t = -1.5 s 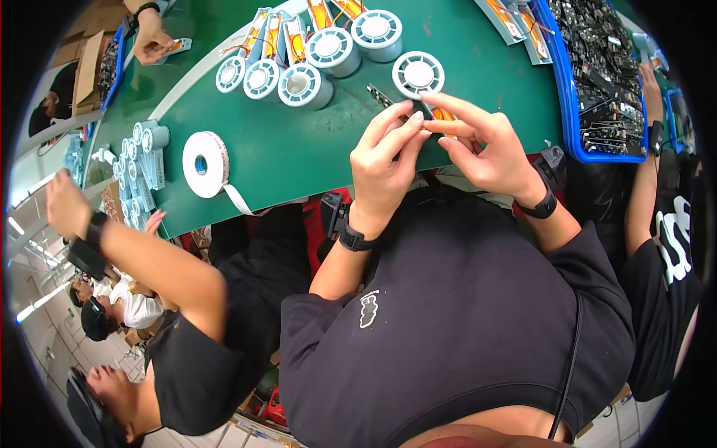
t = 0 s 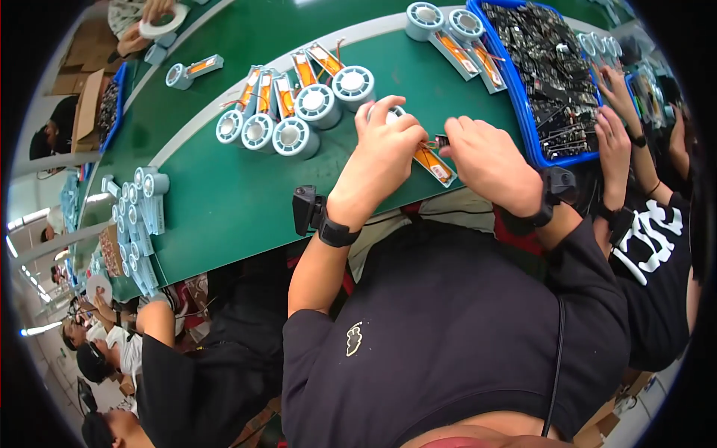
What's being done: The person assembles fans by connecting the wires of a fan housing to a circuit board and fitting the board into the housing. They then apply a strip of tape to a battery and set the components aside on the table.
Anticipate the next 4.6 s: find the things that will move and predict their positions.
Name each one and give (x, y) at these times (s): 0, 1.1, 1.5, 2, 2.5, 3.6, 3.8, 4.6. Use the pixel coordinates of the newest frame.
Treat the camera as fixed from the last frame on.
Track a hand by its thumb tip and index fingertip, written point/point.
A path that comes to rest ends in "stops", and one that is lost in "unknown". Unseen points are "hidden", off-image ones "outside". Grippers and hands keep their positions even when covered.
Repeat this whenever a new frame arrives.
light blue fan housing with orange battery: (192, 72) (192, 72) (192, 72) (192, 72) hidden (299, 9) (289, 8) (405, 144)
left hand: (419, 152)/(422, 144) (408, 146)/(413, 142) (406, 147)/(410, 143) (407, 156)/(409, 147) (407, 151)/(409, 146) (281, 13)/(288, 3) (286, 8)/outside (341, 170)/(359, 137)
right hand: (454, 149)/(453, 136) (437, 157)/(426, 141) (438, 154)/(431, 137) (440, 153)/(437, 132) (445, 150)/(432, 137) (449, 140)/(444, 133) (454, 149)/(449, 143) (564, 59)/(557, 48)

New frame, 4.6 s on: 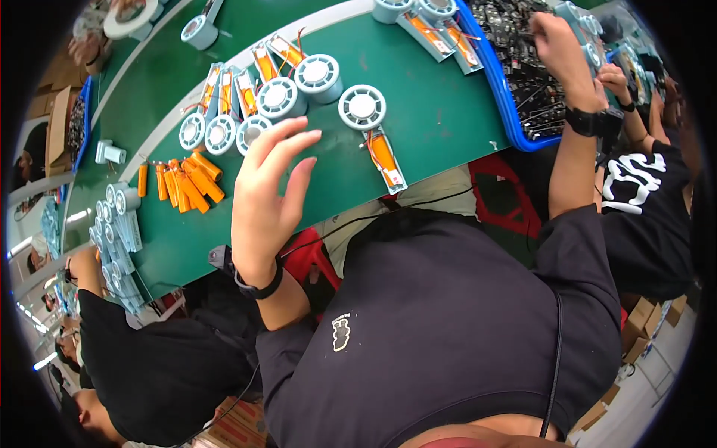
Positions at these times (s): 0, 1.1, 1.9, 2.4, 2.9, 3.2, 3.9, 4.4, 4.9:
narrow black circuit board: hidden (339, 167) (357, 168) (362, 183) (375, 185) (350, 167) (354, 151) (368, 147) (331, 145)
left hand: (307, 168)/(322, 131) (354, 165)/(349, 137) (362, 165)/(354, 137) (365, 164)/(362, 147) (384, 170)/(384, 158) (366, 162)/(355, 136) (373, 153)/(364, 127) (371, 148)/(368, 126) (343, 128)/(324, 113)
right hand: (541, 34)/(533, 23) (402, 136)/(392, 126) (370, 151)/(361, 145) (373, 153)/(369, 149) (382, 150)/(380, 129) (392, 132)/(388, 110) (383, 135)/(370, 128) (381, 142)/(371, 133) (373, 148)/(361, 135)

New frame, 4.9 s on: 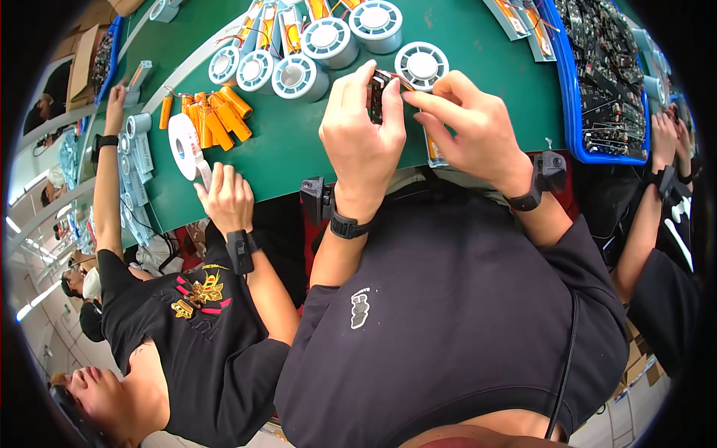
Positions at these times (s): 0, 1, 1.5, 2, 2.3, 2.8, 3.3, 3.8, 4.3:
light blue fan housing with orange battery: (429, 99) (429, 99) (429, 99) (429, 99) (429, 99) (429, 99) (443, 102) (452, 107) (445, 99)
narrow black circuit board: (378, 99) (396, 101) (395, 101) (388, 95) (393, 93) (450, 144) (485, 105) (484, 103) (479, 107)
left hand: (393, 84)/(375, 63) (410, 127)/(410, 103) (416, 125)/(415, 102) (423, 119)/(426, 98) (423, 119)/(429, 97) (441, 129)/(433, 93) (454, 104)/(462, 94) (456, 102)/(449, 95) (434, 105)/(441, 96)
right hand: (423, 111)/(413, 96) (430, 112)/(422, 98) (431, 115)/(423, 87) (442, 122)/(430, 93) (442, 119)/(432, 94) (450, 135)/(450, 132) (491, 109)/(489, 98) (476, 104)/(467, 89) (475, 112)/(467, 88)

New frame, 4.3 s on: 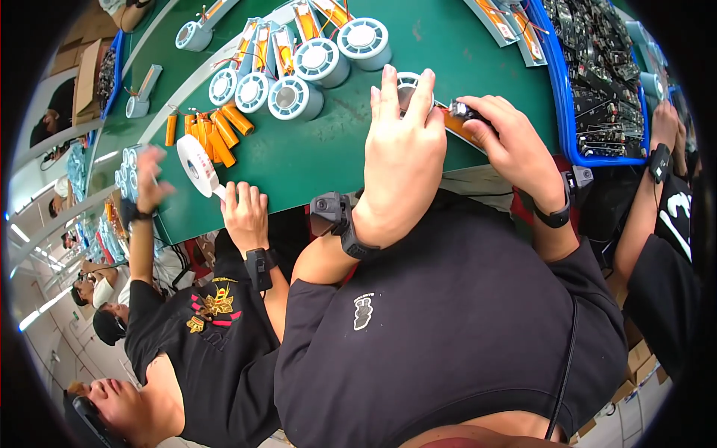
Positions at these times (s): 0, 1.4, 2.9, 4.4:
light blue fan housing with orange battery: (437, 111) (439, 106) outside hidden
narrow black circuit board: (472, 116) (459, 121) outside hidden
light blue fan housing with orange battery: (142, 94) (142, 94) (142, 94) (435, 123)
left hand: (426, 117)/(433, 108) (426, 121)/(421, 118) outside (408, 120)/(446, 106)
right hand: (467, 122)/(459, 98) (470, 132)/(459, 108) (521, 118)/(518, 108) (553, 201)/(548, 187)

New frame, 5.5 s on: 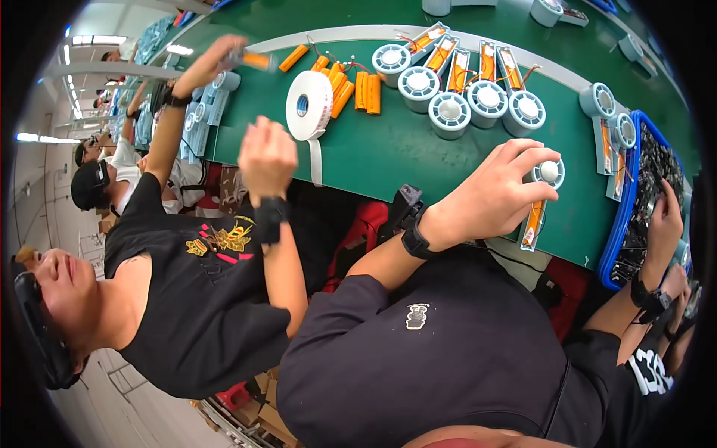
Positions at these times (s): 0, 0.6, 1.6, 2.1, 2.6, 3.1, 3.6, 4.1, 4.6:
narrow black circuit board: hidden (494, 168) (496, 189) (510, 188) (528, 193) (523, 203) (520, 193) stops
left hand: (531, 202)/(550, 197) (500, 165)/(501, 153) (508, 192)/(511, 176) (516, 194)/(525, 171) (522, 196)/(532, 178) (517, 198)/(532, 183) (512, 185)/(528, 175) stops
right hand: (662, 197)/(665, 181) (586, 221)/(595, 192) (558, 201)/(564, 197) (527, 199)/(532, 187) (541, 194)/(543, 187) (538, 196)/(541, 191) (538, 191)/(539, 185) stops

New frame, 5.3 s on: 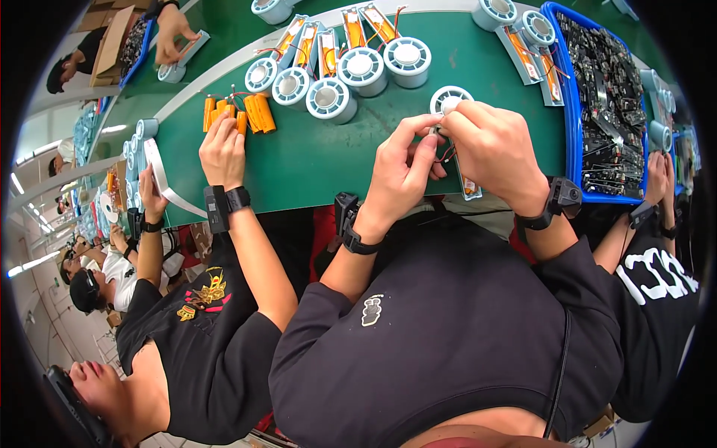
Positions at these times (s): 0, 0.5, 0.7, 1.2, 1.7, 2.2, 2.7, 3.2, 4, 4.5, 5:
narrow black circuit board: (432, 142) (430, 165) (435, 156) (426, 130) (427, 142) (432, 143) (436, 145) (441, 148) (448, 154) (451, 155) (444, 150)
left hand: (434, 140)/(440, 119) (434, 146)/(443, 127) (439, 146)/(450, 129) (429, 131)/(434, 110) (435, 139)/(433, 115) (439, 153)/(442, 123) (441, 154)/(447, 125) (447, 152)/(454, 131) (448, 166)/(455, 134) (462, 164)/(464, 134) (456, 157)/(455, 139)
right hand: (452, 130)/(457, 129) (447, 132)/(461, 124) (449, 130)/(462, 123) (448, 165)/(453, 155) (450, 153)/(457, 140) (457, 135)/(452, 127) (460, 140)/(453, 132) (451, 158)/(450, 144) (474, 151)/(471, 142) (475, 143)/(469, 134) (464, 145)/(464, 139)

